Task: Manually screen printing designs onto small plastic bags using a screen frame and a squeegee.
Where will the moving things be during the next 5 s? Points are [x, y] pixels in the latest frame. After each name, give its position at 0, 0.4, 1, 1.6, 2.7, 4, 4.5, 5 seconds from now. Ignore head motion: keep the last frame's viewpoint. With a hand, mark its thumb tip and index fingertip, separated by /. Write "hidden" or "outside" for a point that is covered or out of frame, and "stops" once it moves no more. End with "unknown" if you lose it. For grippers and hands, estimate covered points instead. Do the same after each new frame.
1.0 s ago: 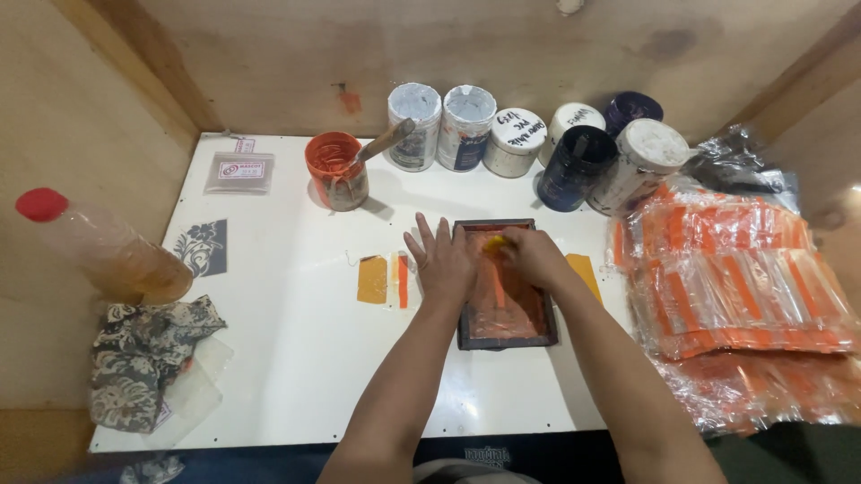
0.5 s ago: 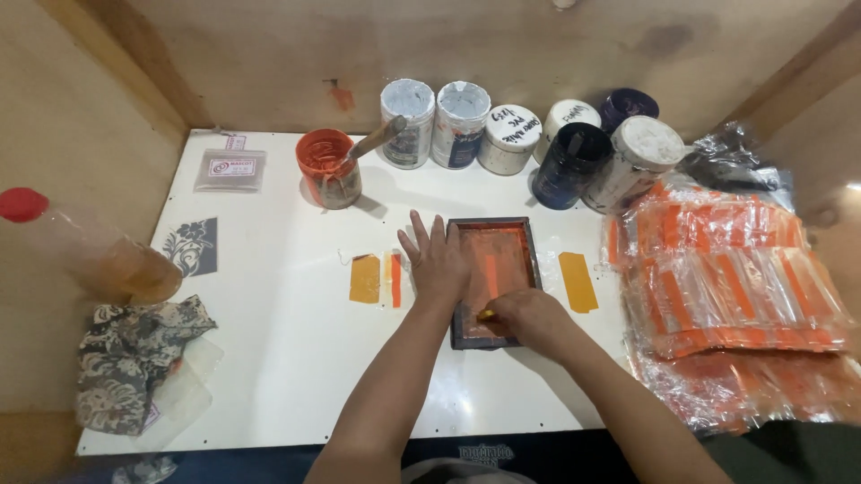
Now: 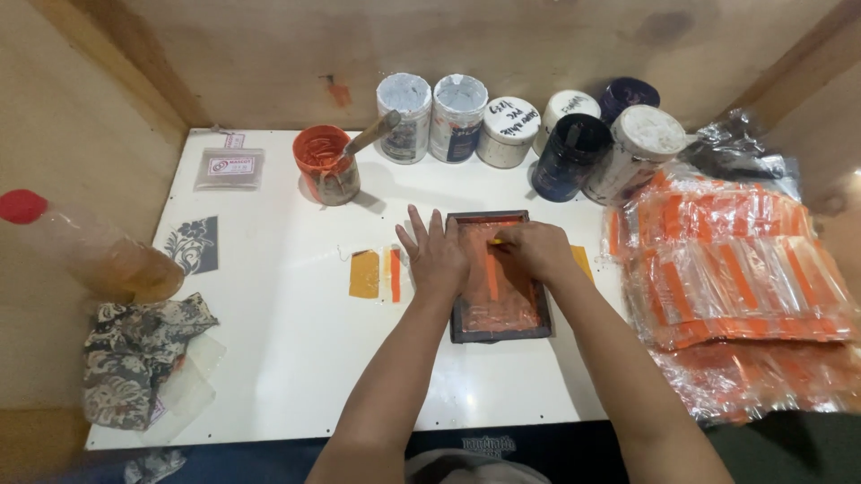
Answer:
yellow squeegee: [499, 241] [513, 294] [525, 293] [512, 295] [518, 325] stops
left hand: [452, 240]/[452, 221] [453, 239]/[452, 220] [454, 240]/[452, 220] [453, 241]/[452, 221] [413, 286]/[417, 271] [417, 292]/[424, 256] stops
right hand: [500, 250]/[500, 239] [531, 301]/[521, 299] [530, 292]/[524, 291] [519, 296]/[511, 287] [541, 297]/[546, 290] [540, 304]/[546, 292] stops

